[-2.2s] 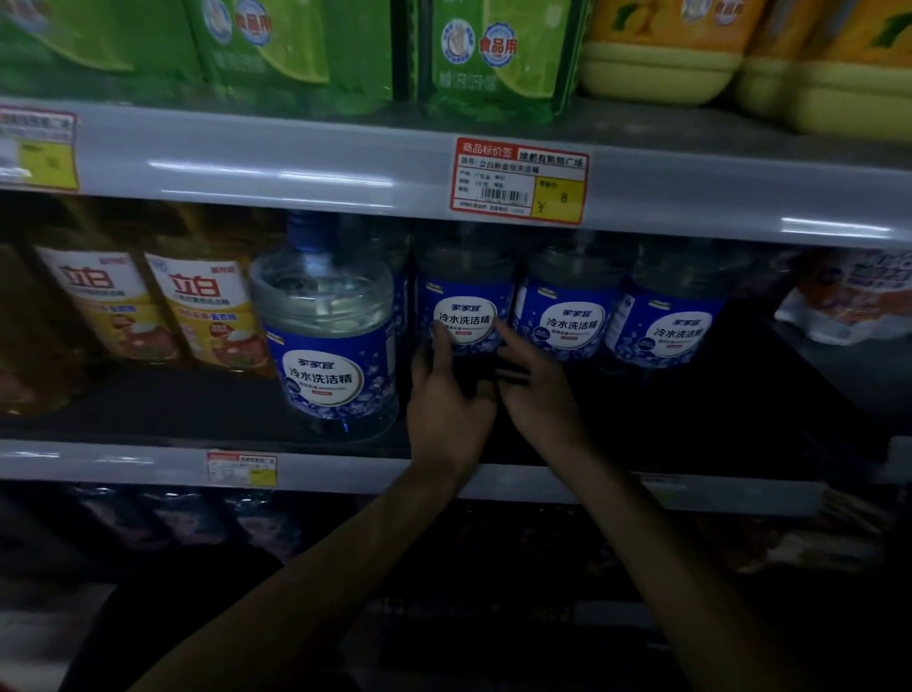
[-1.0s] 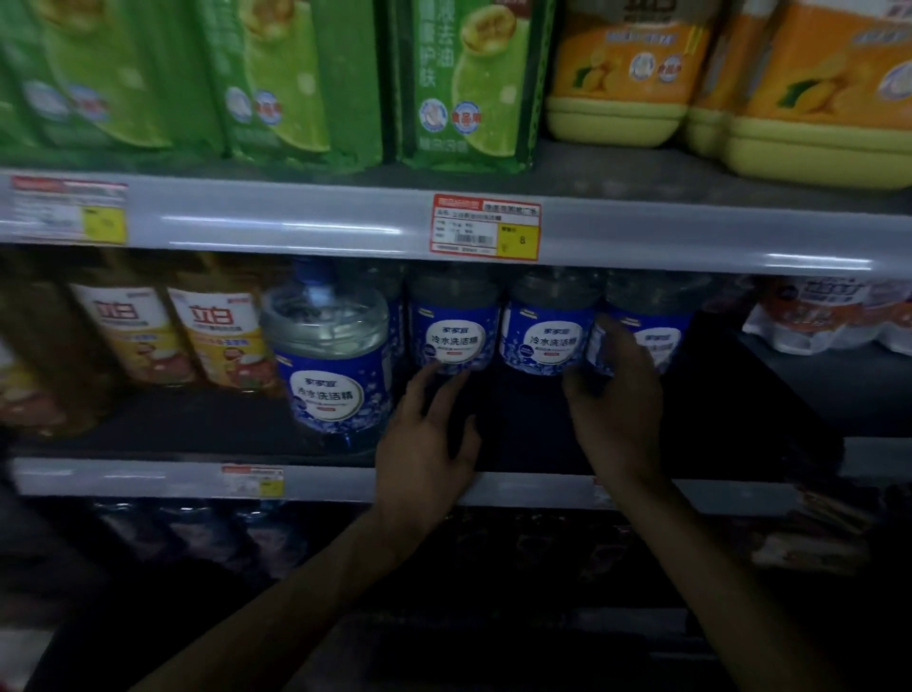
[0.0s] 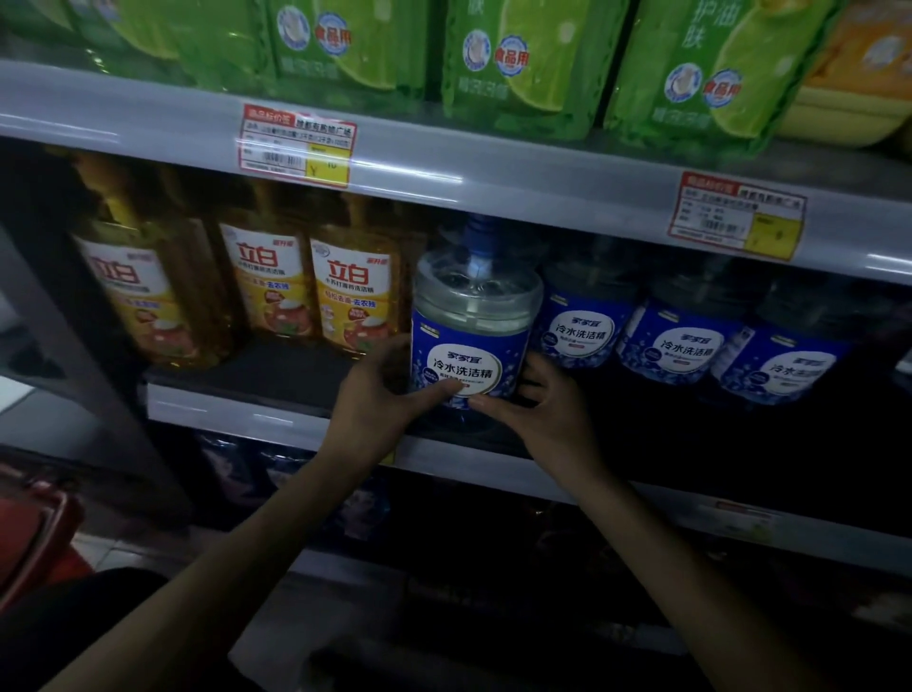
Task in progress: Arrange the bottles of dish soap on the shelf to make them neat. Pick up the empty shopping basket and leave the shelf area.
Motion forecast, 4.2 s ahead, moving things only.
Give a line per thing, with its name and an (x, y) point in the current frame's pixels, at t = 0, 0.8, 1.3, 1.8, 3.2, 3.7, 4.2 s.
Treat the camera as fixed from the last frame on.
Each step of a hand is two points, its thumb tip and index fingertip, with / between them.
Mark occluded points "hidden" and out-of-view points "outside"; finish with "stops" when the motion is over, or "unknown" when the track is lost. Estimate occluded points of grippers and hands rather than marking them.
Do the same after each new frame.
red plastic shopping basket: (31, 549) (31, 549) (31, 549) (31, 549) (31, 549) (31, 549) outside
left hand: (455, 387)/(431, 343) (401, 399)/(376, 359) (203, 409)/(159, 332) (201, 371)/(139, 303) outside outside outside
right hand: (472, 400)/(499, 346) (438, 381)/(470, 350) (287, 405)/(291, 313) (298, 389)/(316, 307) outside outside outside

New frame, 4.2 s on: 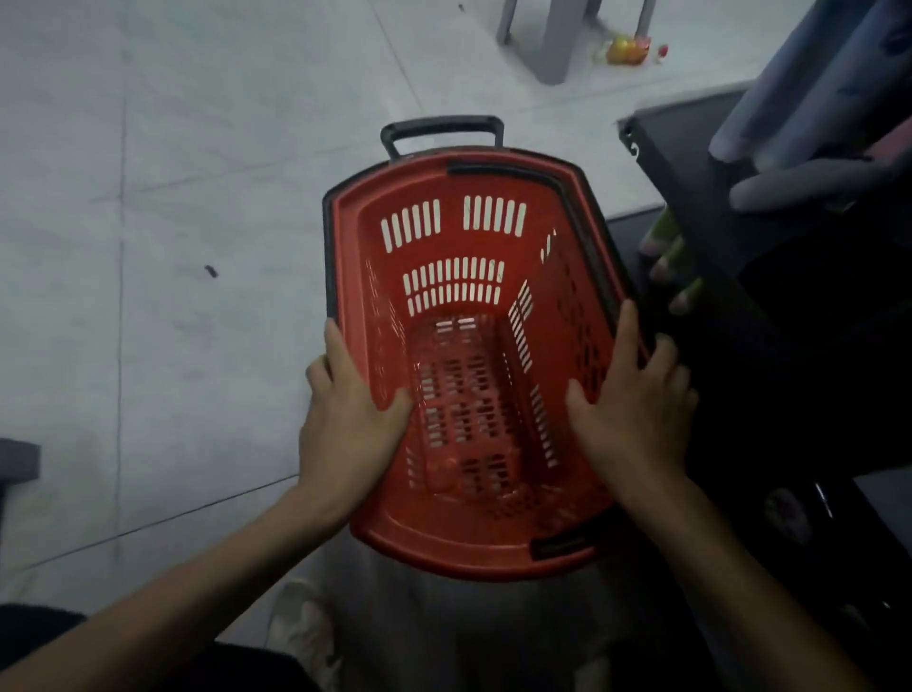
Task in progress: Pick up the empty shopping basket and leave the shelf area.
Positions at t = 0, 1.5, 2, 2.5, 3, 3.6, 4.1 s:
red plastic shopping basket: (470, 364) hidden hidden hidden hidden outside outside

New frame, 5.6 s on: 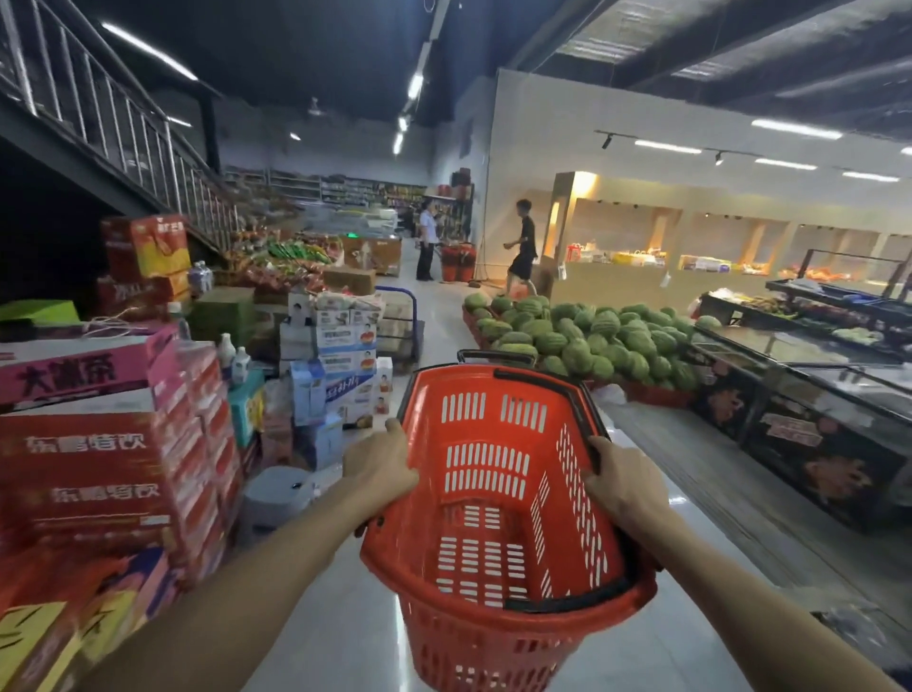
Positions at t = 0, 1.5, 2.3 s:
red plastic shopping basket: (499, 514) (513, 345) (487, 404)
left hand: (414, 462)/(391, 422) (489, 341)/(477, 331) (470, 402)/(461, 400)
right hand: (579, 457)/(587, 441) (538, 333)/(545, 333) (509, 406)/(511, 406)

